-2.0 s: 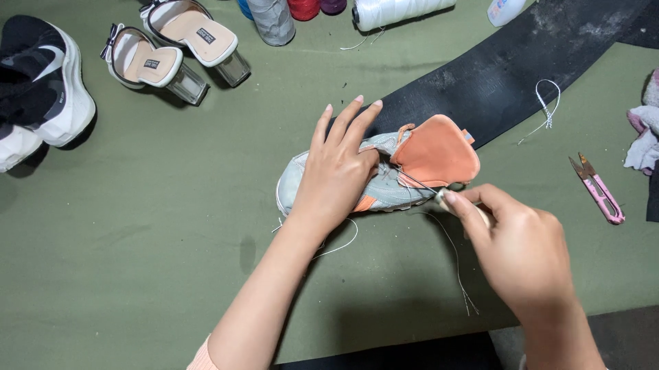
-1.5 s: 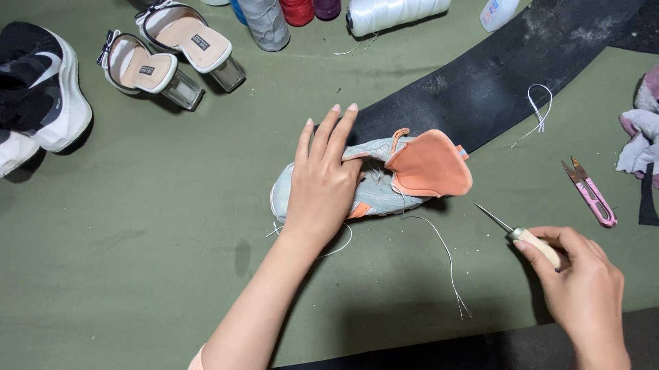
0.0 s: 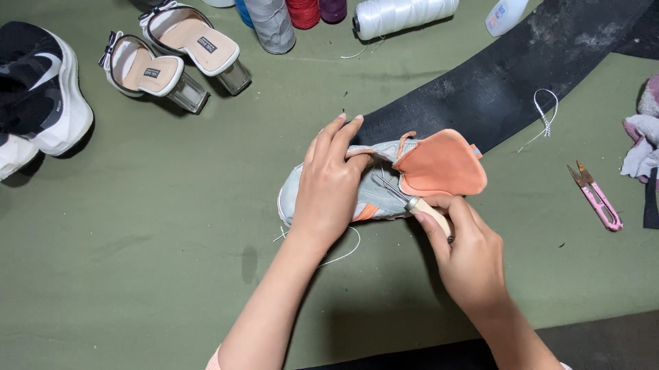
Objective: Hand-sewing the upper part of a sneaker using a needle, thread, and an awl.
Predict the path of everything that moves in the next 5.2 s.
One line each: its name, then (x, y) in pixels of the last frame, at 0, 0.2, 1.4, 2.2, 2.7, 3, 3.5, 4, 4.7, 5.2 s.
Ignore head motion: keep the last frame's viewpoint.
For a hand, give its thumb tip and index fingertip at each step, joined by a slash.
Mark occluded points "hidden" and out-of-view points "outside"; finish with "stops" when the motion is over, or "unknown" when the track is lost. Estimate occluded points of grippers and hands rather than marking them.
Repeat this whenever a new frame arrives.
wooden-handled awl: (416, 207) (417, 207) (519, 226) (516, 230) stops
white sewing thread: (386, 185) (386, 185) (386, 185) (383, 178) (385, 177) (385, 177) (383, 173) (387, 185) (390, 168) (386, 167)
left hand: (363, 162)/(367, 161) (367, 174)/(364, 167) (390, 188)/(369, 176) (361, 163)/(372, 166) (368, 182)/(365, 174) (373, 184)/(369, 171) (375, 165)/(369, 164) (375, 161)/(372, 170) (381, 168)/(374, 172) (379, 166)/(374, 169)
right hand: (426, 215)/(427, 209) (426, 215)/(427, 210) (518, 239)/(535, 228) (395, 190)/(391, 178) (392, 185)/(398, 191) (393, 184)/(397, 192) (390, 178)/(396, 190) (393, 195)/(400, 192) (395, 172)/(401, 176) (391, 171)/(398, 174)

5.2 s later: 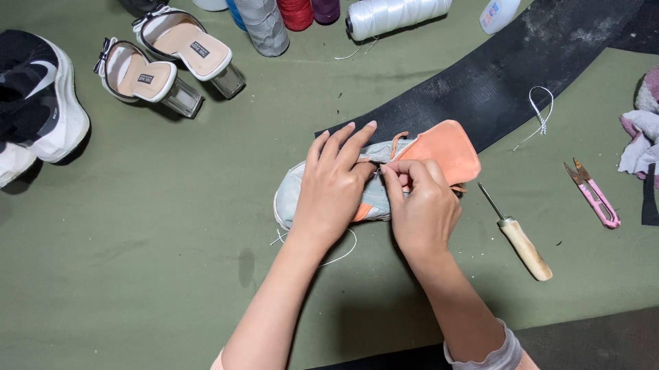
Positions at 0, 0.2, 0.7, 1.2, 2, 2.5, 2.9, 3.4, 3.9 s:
gray and orange sneaker: (375, 183) (375, 183) (374, 185) (371, 184) (371, 184) (375, 187) (374, 189) (377, 190) (371, 197)
white sewing thread: (379, 169) (378, 169) (378, 171) (371, 169) (374, 166) (377, 173) (376, 174) (385, 182) (387, 209)
left hand: (372, 168)/(367, 171) (372, 168)/(367, 169) (369, 168)/(366, 168) (366, 167)/(363, 167) (363, 167)/(363, 166) (369, 180)/(371, 172) (373, 172)/(366, 178) (384, 190)/(373, 193) (444, 322)/(406, 316)
right hand: (385, 172)/(392, 175) (383, 173)/(390, 175) (387, 180)/(389, 172) (377, 181)/(377, 175) (380, 179)/(380, 180) (385, 183)/(383, 178) (385, 182)/(382, 176) (382, 190)/(382, 175) (378, 193)/(372, 173)

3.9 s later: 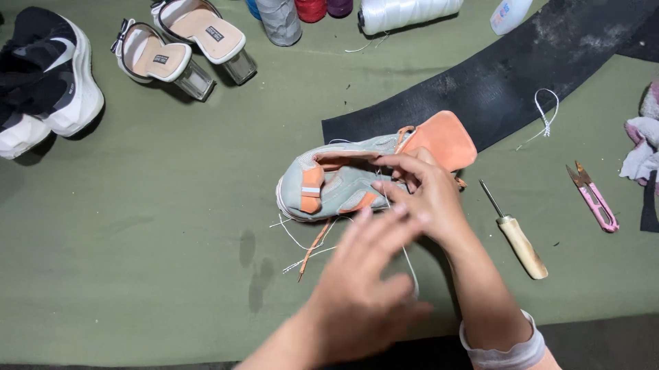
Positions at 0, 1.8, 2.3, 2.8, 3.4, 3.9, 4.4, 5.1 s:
gray and orange sneaker: (369, 179) (369, 179) (369, 179) (369, 179) (373, 188) (365, 202) stops
white sewing thread: (387, 199) (391, 206) (391, 206) (391, 206) (391, 206) (380, 206) (380, 204) (333, 166)
left hand: (435, 305)/(399, 299) (581, 346)/(563, 339) outside/(518, 361) (559, 327)/(548, 317) (326, 183)/(332, 162) (330, 167)/(345, 157) (325, 181)/(310, 194) (308, 152)/(309, 171)

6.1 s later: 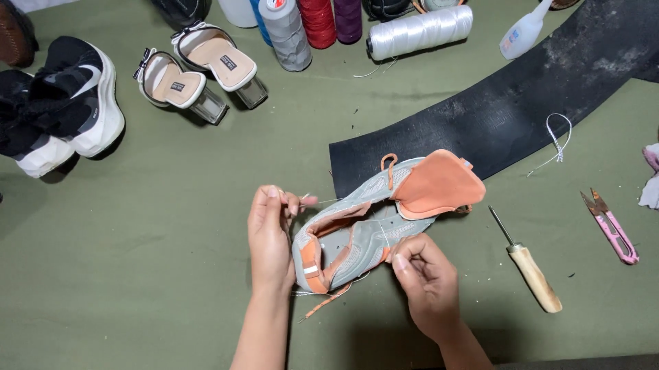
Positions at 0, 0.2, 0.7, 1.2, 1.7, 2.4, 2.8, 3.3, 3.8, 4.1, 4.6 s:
gray and orange sneaker: (379, 220) (379, 220) (379, 220) (379, 220) (376, 221) (401, 254) (395, 221) (394, 202) (389, 204) stops
wooden-handled awl: (521, 256) (521, 256) (521, 256) (521, 256) (593, 217) (617, 218) (613, 254) (426, 239) (399, 227) (402, 224) (403, 222)
white sewing thread: (375, 218) (373, 216) (350, 197) (305, 217) (395, 195) stops
left hand: (274, 188)/(284, 204) (273, 185)/(282, 205) (247, 201)/(252, 232) (147, 271)/(137, 265) (317, 222)/(339, 206) (384, 272)/(397, 268) (357, 239)/(377, 227) (374, 171)/(365, 178) (374, 168)/(366, 173) (375, 178)/(369, 176) (369, 176)/(368, 174)
right hand: (401, 257)/(403, 268) (397, 255)/(400, 269) (447, 251)/(443, 264) (530, 295)/(526, 275) (587, 216)/(606, 193) (610, 236)/(628, 223) (606, 269)/(619, 256) (436, 251)/(429, 231) (405, 238)/(401, 225) (404, 239)/(407, 216) (403, 235)/(405, 213)

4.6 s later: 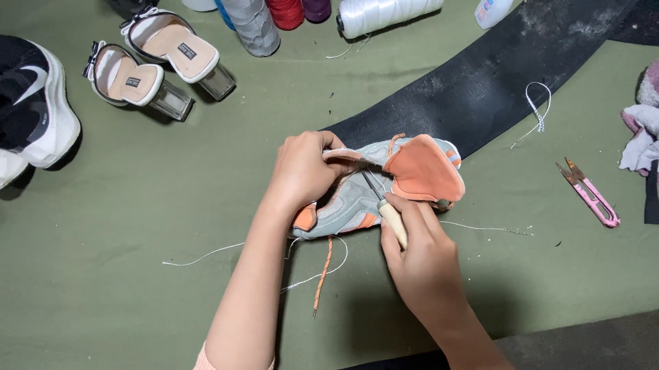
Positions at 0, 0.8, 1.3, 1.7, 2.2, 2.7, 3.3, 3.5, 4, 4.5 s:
right hand: (388, 224)/(388, 201) (389, 224)/(388, 200) (390, 224)/(390, 199) (392, 225)/(390, 200) (393, 224)/(393, 200) (392, 221)/(391, 198) (393, 224)/(389, 199) (393, 224)/(389, 199) (389, 217)/(387, 194) (383, 211)/(383, 196)

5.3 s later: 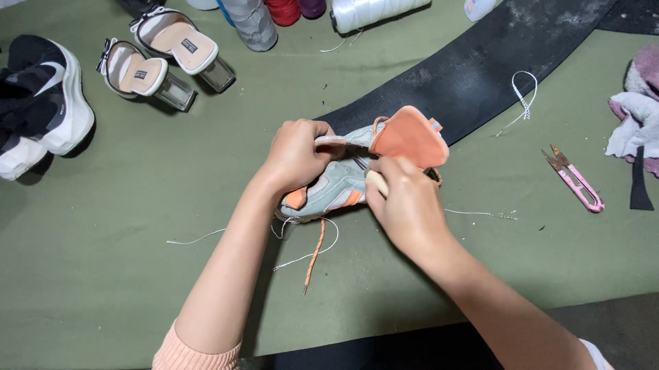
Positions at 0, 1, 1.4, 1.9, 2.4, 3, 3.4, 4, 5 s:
left hand: (330, 153)/(334, 153) (327, 148)/(318, 157) (328, 153)/(327, 155) (329, 155)/(329, 152) (329, 156)/(329, 152) (328, 157)/(329, 154) (328, 157)/(328, 154) stops
right hand: (375, 180)/(374, 170) (386, 182)/(374, 180) (375, 185)/(373, 174) (371, 182)/(371, 172) (374, 170)/(372, 169) (374, 167)/(372, 165) (371, 175)/(372, 171) (371, 187)/(361, 172) (368, 174)/(366, 171)

